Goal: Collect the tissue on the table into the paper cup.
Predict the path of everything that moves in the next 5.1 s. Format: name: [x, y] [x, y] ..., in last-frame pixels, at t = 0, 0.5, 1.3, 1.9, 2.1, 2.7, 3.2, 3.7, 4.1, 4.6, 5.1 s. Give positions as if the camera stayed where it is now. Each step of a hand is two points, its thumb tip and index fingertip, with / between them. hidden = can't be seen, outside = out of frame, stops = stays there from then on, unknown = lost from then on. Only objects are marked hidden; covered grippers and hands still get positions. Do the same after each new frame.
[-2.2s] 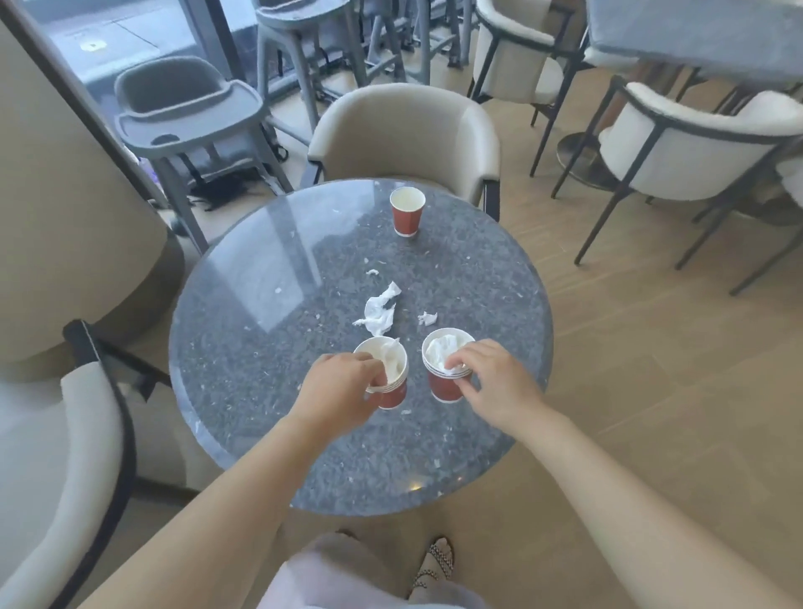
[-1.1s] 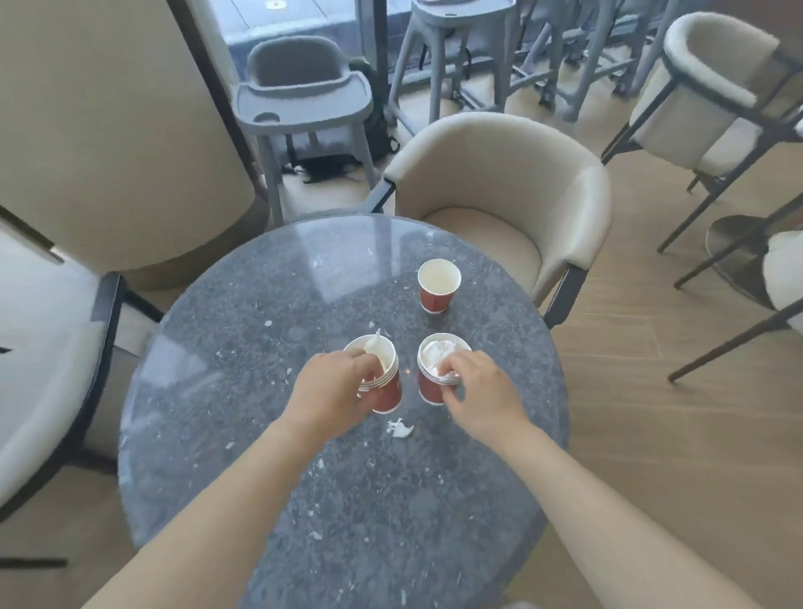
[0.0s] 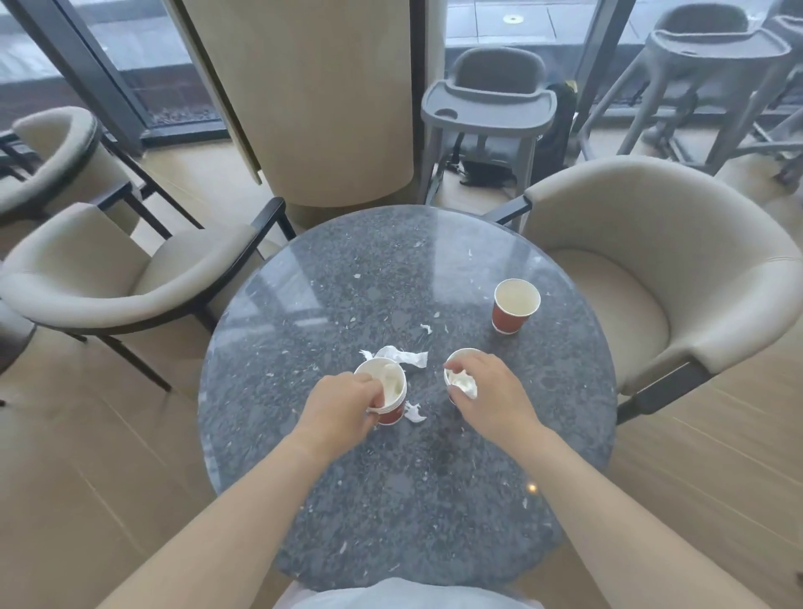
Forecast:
stack of red paper cups: [383, 389] [347, 353] [415, 322] stops
stack of red paper cups: [463, 374] [459, 354] stops
large crumpled white tissue: [405, 358] [405, 358] [405, 358] [405, 358] [405, 358] [405, 358] [405, 358] [399, 357] [426, 314] [511, 298] [505, 304]
white tissue piece: [368, 355] [368, 355] [389, 340] [402, 330] [401, 302] [351, 315] [412, 322] stops
tiny white tissue shred: [427, 329] [427, 329] [427, 329] [427, 333] [424, 316] [360, 307] hidden hidden hidden hidden hidden
left hand: [375, 405]/[376, 398] [339, 368]/[343, 364] [398, 302]/[404, 293] [394, 316]/[400, 314] [408, 281]/[410, 280] [334, 322]/[341, 312] [344, 305]/[351, 302] [354, 316]/[362, 310] [375, 301]/[383, 299] [407, 309]/[405, 289] [397, 323]/[398, 304]
right hand: [451, 386]/[446, 370] [403, 348]/[401, 334] [432, 315]/[428, 307] [431, 326]/[430, 328] [429, 312]/[428, 312] [362, 308]/[357, 306] [397, 320]/[389, 304] [402, 349]/[400, 338] [433, 305]/[430, 304] [514, 307]/[517, 295] [511, 316]/[505, 313]

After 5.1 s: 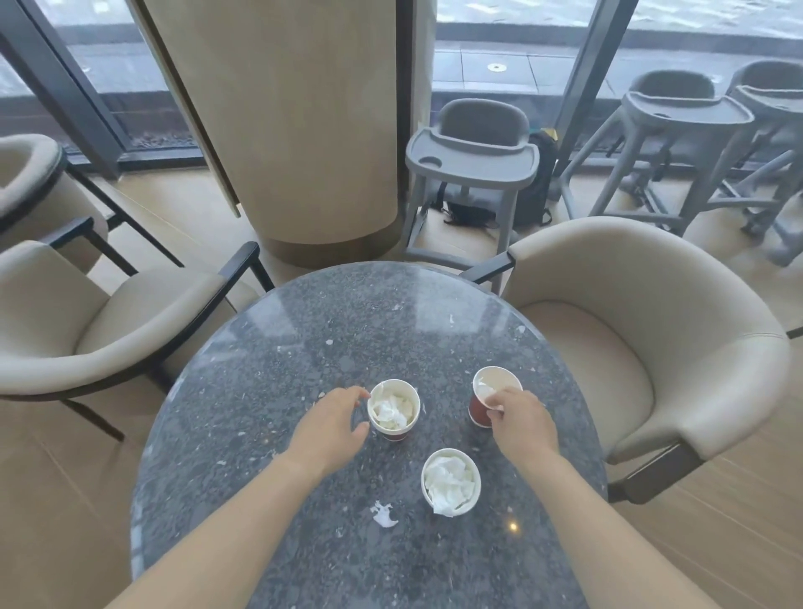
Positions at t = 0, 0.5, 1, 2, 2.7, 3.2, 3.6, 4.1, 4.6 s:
stack of red paper cups: [394, 409] [394, 409] [394, 409] [394, 409] [394, 409] [394, 409] [383, 407] [364, 403] [382, 407]
stack of red paper cups: [449, 482] [449, 482] [449, 482] [449, 482] [449, 482] [449, 482] [414, 461] [425, 448] [472, 405]
single red paper cup: [493, 394] [459, 420] [466, 424] stops
large crumpled white tissue: [488, 390] [444, 409] [443, 478] [419, 441] [406, 463] [420, 456] [407, 458] [419, 429] [465, 393]
small white tissue scrap: [383, 515] [383, 515] [382, 515] [382, 515] [352, 420] [392, 411] hidden hidden hidden
left hand: [368, 416]/[369, 390] [382, 429]/[385, 401] [420, 505]/[430, 463] [376, 509]/[383, 488] [346, 422]/[345, 424] [398, 447]/[399, 423] [373, 452]/[390, 425] [360, 419]/[357, 409] [380, 419]/[380, 406]
right hand: [495, 406]/[488, 400] [454, 418]/[452, 418] [462, 486]/[443, 475] [437, 447]/[422, 423] [422, 471]/[419, 477] [440, 468]/[433, 430] [418, 482]/[410, 455] [436, 458]/[431, 445] [479, 419]/[470, 408]

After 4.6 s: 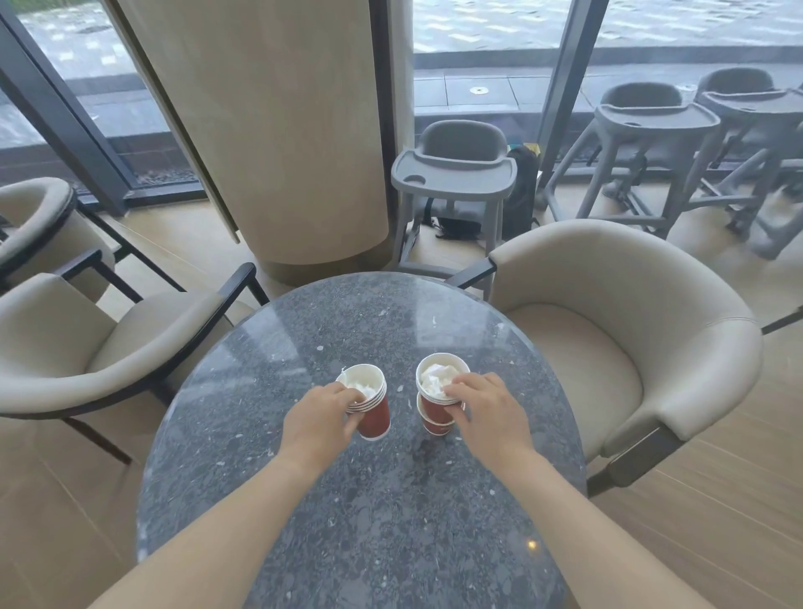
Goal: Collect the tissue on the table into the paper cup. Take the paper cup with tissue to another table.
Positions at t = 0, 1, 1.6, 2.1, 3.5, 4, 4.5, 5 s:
stack of red paper cups: [365, 399] [381, 430] [377, 430] [372, 425] outside hidden hidden hidden
stack of red paper cups: [440, 387] [427, 400] [421, 406] [424, 412] hidden hidden hidden hidden
large crumpled white tissue: [438, 379] [424, 408] [419, 414] [420, 413] outside hidden hidden hidden
left hand: [361, 408]/[362, 397] [390, 453]/[384, 402] [386, 457]/[382, 410] [368, 445]/[379, 413] outside unknown
right hand: [451, 402]/[443, 393] [426, 437]/[420, 393] [418, 440]/[418, 388] [433, 460]/[428, 444] outside unknown

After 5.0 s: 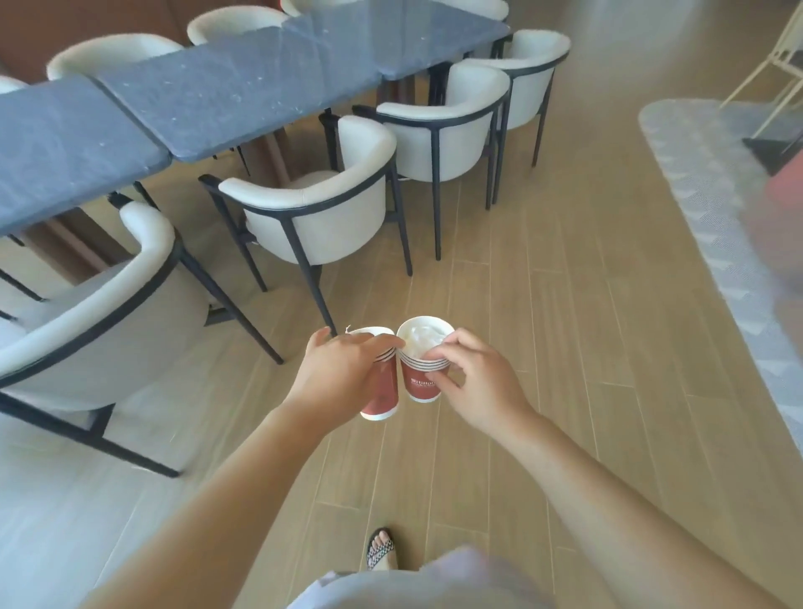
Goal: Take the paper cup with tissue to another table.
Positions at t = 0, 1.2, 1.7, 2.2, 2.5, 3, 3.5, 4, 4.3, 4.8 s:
stack of red paper cups: [378, 373] [553, 55] [586, 18] outside outside outside outside outside outside outside
stack of red paper cups: [424, 358] [573, 61] [602, 26] outside outside outside outside outside outside outside
large crumpled white tissue: [423, 337] [575, 53] [604, 19] outside outside outside outside outside outside outside
left hand: [373, 361]/[396, 339] [554, 54]/[561, 51] [586, 15]/[591, 18] outside outside outside outside outside outside outside
right hand: [432, 372]/[424, 360] [576, 67]/[575, 60] [603, 29]/[603, 24] outside outside outside outside outside outside outside

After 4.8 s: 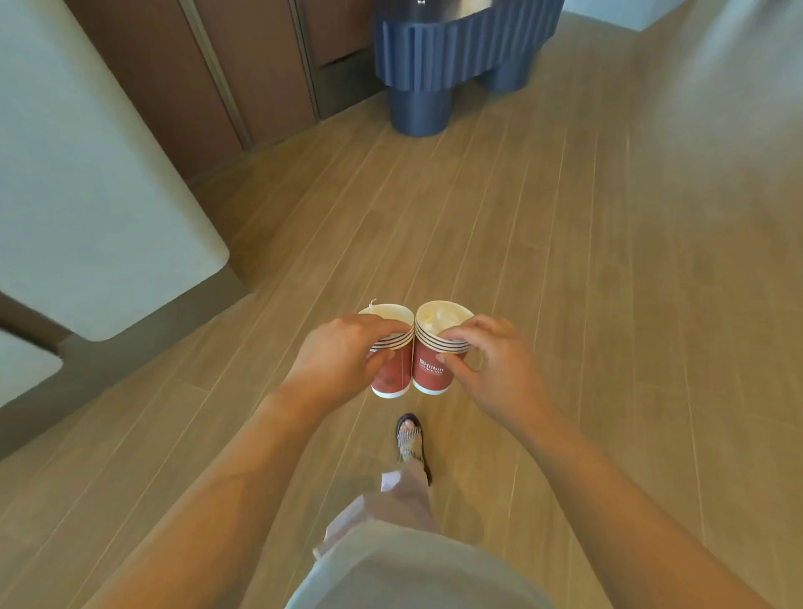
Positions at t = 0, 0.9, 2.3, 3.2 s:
stack of red paper cups: [390, 350] [439, 35] outside outside
stack of red paper cups: [439, 347] [465, 32] outside outside
large crumpled white tissue: [442, 320] [465, 22] outside outside
left hand: [386, 353]/[408, 330] [434, 38]/[443, 28] outside outside
right hand: [443, 357]/[440, 338] [468, 39]/[466, 29] outside outside

